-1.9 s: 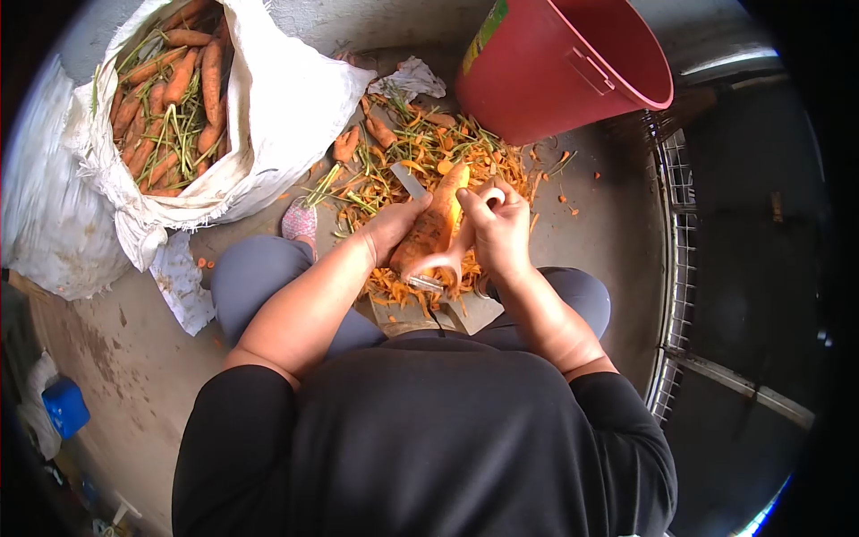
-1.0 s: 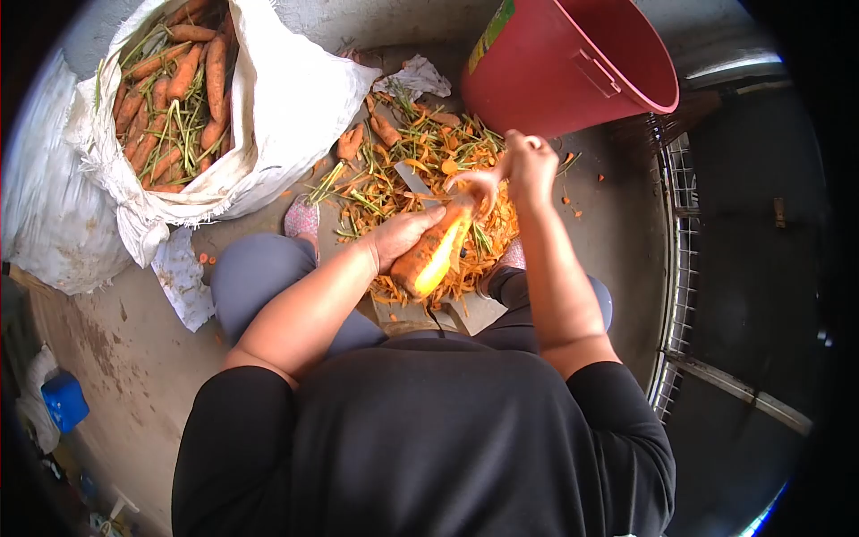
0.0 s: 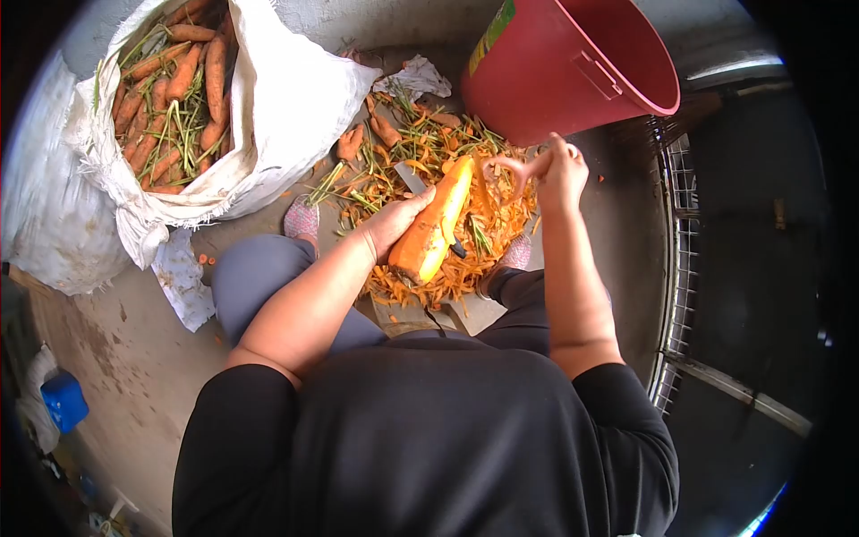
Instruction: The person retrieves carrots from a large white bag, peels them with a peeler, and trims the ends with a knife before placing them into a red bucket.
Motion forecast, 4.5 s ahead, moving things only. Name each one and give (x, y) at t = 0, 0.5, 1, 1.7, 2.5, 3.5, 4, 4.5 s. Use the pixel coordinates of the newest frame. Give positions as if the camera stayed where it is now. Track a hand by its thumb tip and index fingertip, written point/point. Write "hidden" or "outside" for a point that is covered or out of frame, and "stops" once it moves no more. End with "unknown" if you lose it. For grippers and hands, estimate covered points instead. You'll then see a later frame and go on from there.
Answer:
pink Y-shaped peeler: (522, 170) (522, 163) (472, 225) (464, 219) (490, 195) (463, 245) (484, 230) (500, 166)
left hand: (433, 188)/(457, 204) (440, 204)/(462, 213) (435, 200)/(458, 214) (430, 197)/(452, 208) (431, 194)/(456, 206) (433, 200)/(454, 208) (428, 188)/(451, 202) (416, 189)/(436, 206)
right hand: (555, 136)/(554, 144) (543, 136)/(549, 140) (483, 166)/(487, 177) (466, 165)/(468, 170) (513, 149)/(515, 160) (471, 184)/(478, 196) (497, 169)/(503, 180) (526, 134)/(532, 148)

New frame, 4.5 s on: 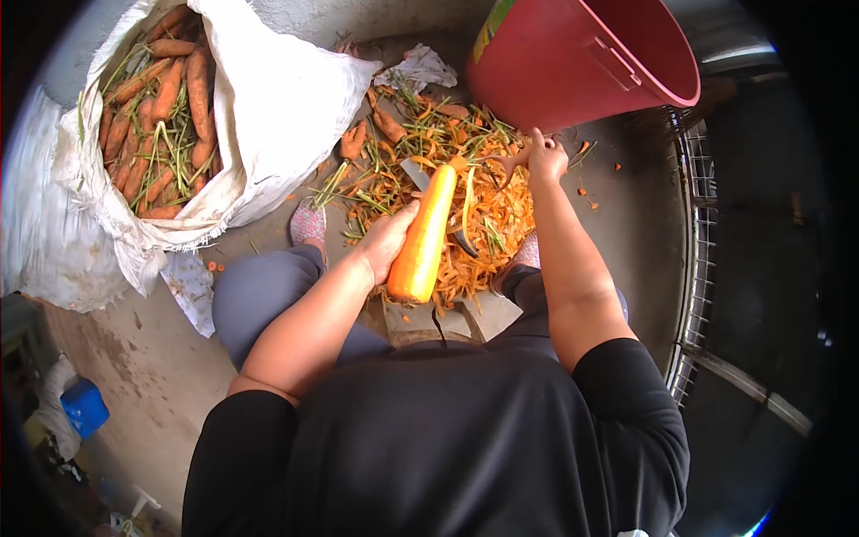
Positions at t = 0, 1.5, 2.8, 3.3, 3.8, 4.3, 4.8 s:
large thick carrot: (423, 236) (402, 238) (434, 196) (431, 207) (457, 199) (462, 213) (464, 214)
black-handled knife: (424, 187) (475, 231) (466, 159) (456, 172) (503, 178) (492, 169) (482, 168)
left hand: (416, 202)/(439, 218) (423, 243)/(413, 216) (439, 151)/(451, 161) (439, 160)/(451, 167) (461, 229)/(456, 178) (462, 235)/(460, 197) (460, 250)/(468, 208)
right hand: (537, 129)/(544, 143) (488, 261)/(509, 263) (460, 224)/(487, 198) (455, 222)/(478, 210) (504, 182)/(497, 208) (484, 229)/(500, 190) (484, 242)/(498, 196)

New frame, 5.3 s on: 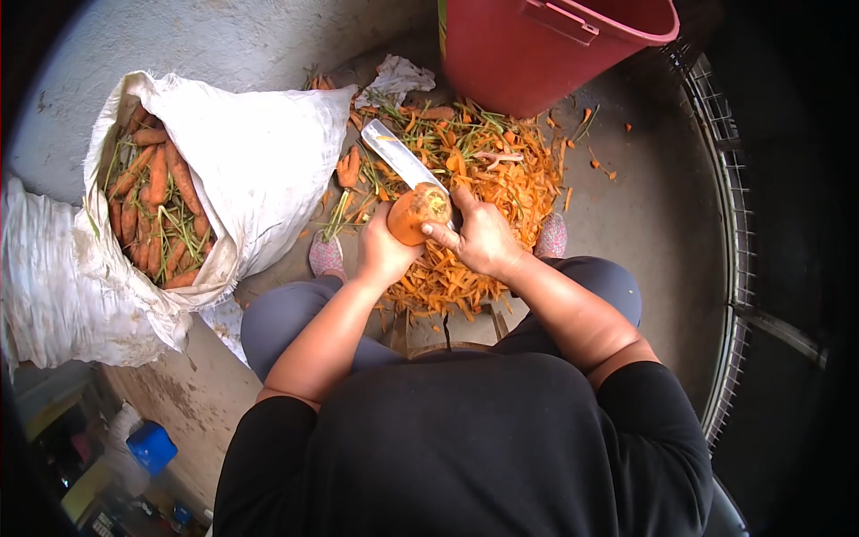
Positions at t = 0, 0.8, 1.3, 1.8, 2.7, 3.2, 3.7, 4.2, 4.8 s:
black-handled knife: (423, 180) (414, 173) (420, 175) (449, 218) (489, 235) (461, 211) (472, 231) stops
long tapered carrot with stem stub: (184, 181) (184, 181) (184, 181) (184, 181) (184, 181) (184, 181) (179, 186) (160, 189) (296, 145)
left hand: (428, 239)/(406, 206) (430, 235)/(403, 202) (437, 232)/(407, 209) (428, 239)/(409, 202) outside (182, 192)/(169, 197) (173, 144)/(167, 141) (129, 187)/(123, 181) (163, 205)/(231, 164)
right hand: (424, 230)/(457, 209) (423, 217)/(446, 209) (418, 220)/(453, 214) (452, 178)/(445, 227) (477, 176)/(470, 209) (445, 204)/(457, 225) (472, 208)/(487, 200) (498, 170)/(507, 152) (509, 156)/(513, 154)

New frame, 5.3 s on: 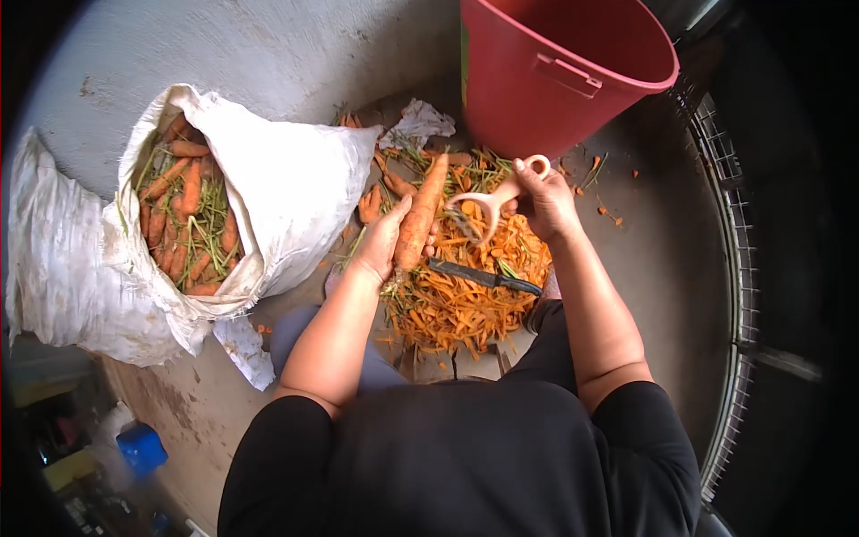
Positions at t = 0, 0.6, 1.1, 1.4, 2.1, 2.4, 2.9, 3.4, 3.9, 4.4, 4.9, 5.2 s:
pink Y-shaped peeler: (494, 200) (537, 158) (481, 202) (515, 165) (479, 198) (472, 220) (445, 258) (456, 241) (511, 170) (514, 169) (471, 212) (494, 182)
long tapered carrot with stem stub: (421, 213) (427, 233) (435, 250) (423, 236) (425, 247) (432, 255) (435, 241) (433, 241) (431, 240) (443, 255) (436, 255) (426, 240)
left hand: (410, 206)/(432, 205) (412, 216)/(436, 230) (431, 224)/(451, 235) (417, 214)/(442, 231) (421, 220)/(444, 233) (428, 225)/(452, 241) (428, 220)/(454, 234) (422, 218)/(448, 236) (423, 220)/(444, 233) (434, 231)/(454, 246) (429, 228)/(451, 243) (421, 220)/(443, 228)
right hand: (516, 164)/(517, 171) (562, 143)/(561, 151) (497, 171)/(495, 179) (546, 144)/(543, 151) (501, 169)/(502, 172) (486, 189)/(485, 194) (457, 224)/(458, 224) (465, 214)/(469, 216) (536, 148)/(536, 155) (535, 151)/(536, 156) (484, 183)/(484, 186) (516, 156)/(515, 162)

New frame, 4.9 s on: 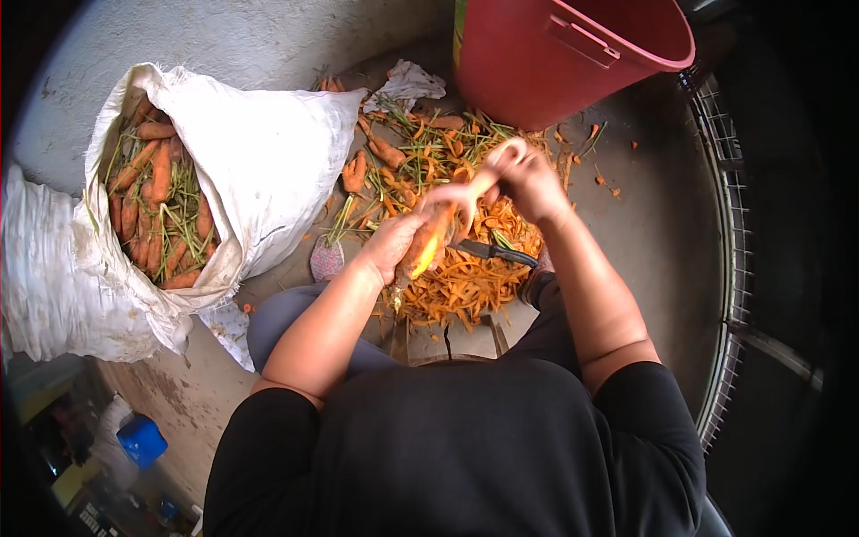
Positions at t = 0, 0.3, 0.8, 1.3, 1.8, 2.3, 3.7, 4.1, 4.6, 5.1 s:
pink Y-shaped peeler: (474, 189) (500, 155) (510, 150) (511, 149) (486, 162) (507, 153) (525, 139) (469, 208) (486, 177) (525, 144)
long tapered carrot with stem stub: (432, 235) (421, 218) (428, 225) (435, 230) (425, 225) (434, 226) (432, 223) (431, 223) (432, 236) (436, 230)
left hand: (425, 205)/(448, 221) (416, 196)/(440, 204) (419, 199)/(448, 210) (426, 207)/(451, 218) (421, 200)/(446, 210) (426, 206)/(454, 211) (424, 203)/(448, 214) (424, 197)/(449, 214) (427, 204)/(451, 221) (426, 206)/(449, 223)
right hand: (490, 156)/(489, 159) (526, 127)/(524, 133) (536, 124)/(534, 131) (530, 123)/(532, 132) (515, 135)/(514, 144) (534, 124)/(531, 133) (556, 119)/(552, 129) (486, 168)/(484, 175) (509, 140)/(507, 149) (551, 118)/(548, 127)

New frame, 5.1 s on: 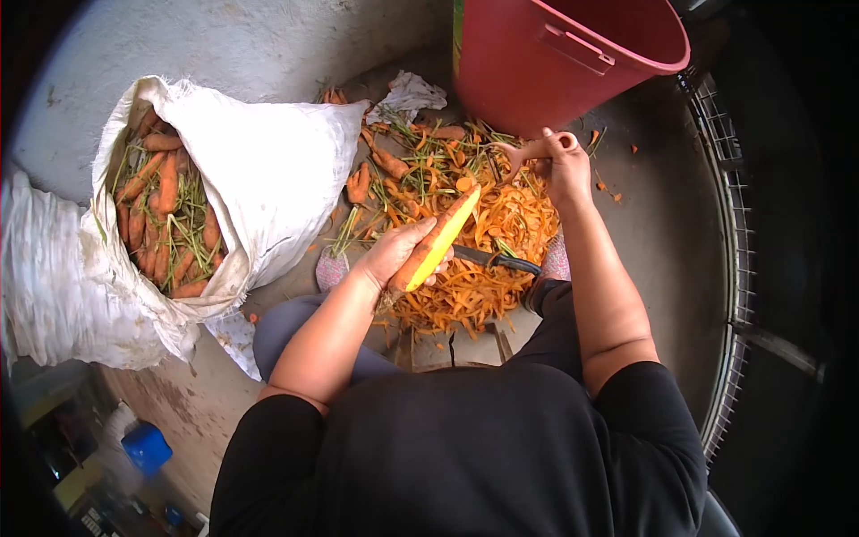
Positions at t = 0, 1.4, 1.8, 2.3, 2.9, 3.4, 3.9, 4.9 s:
pink Y-shaped peeler: (523, 153) (484, 180) (505, 162) (471, 196) (466, 212) (460, 222) (492, 169) (512, 178)
left hand: (427, 217)/(450, 233) (426, 211)/(449, 228) (427, 214)/(451, 222) (421, 209)/(444, 217) (421, 211)/(443, 220) (414, 206)/(440, 215) (419, 208)/(448, 222) (420, 209)/(450, 228)
right hand: (547, 127)/(546, 136) (506, 147)/(505, 158) (525, 133)/(524, 143) (501, 155)/(496, 168) (478, 171)/(480, 180) (472, 184)/(473, 192) (515, 140)/(515, 149) (535, 153)/(530, 165)

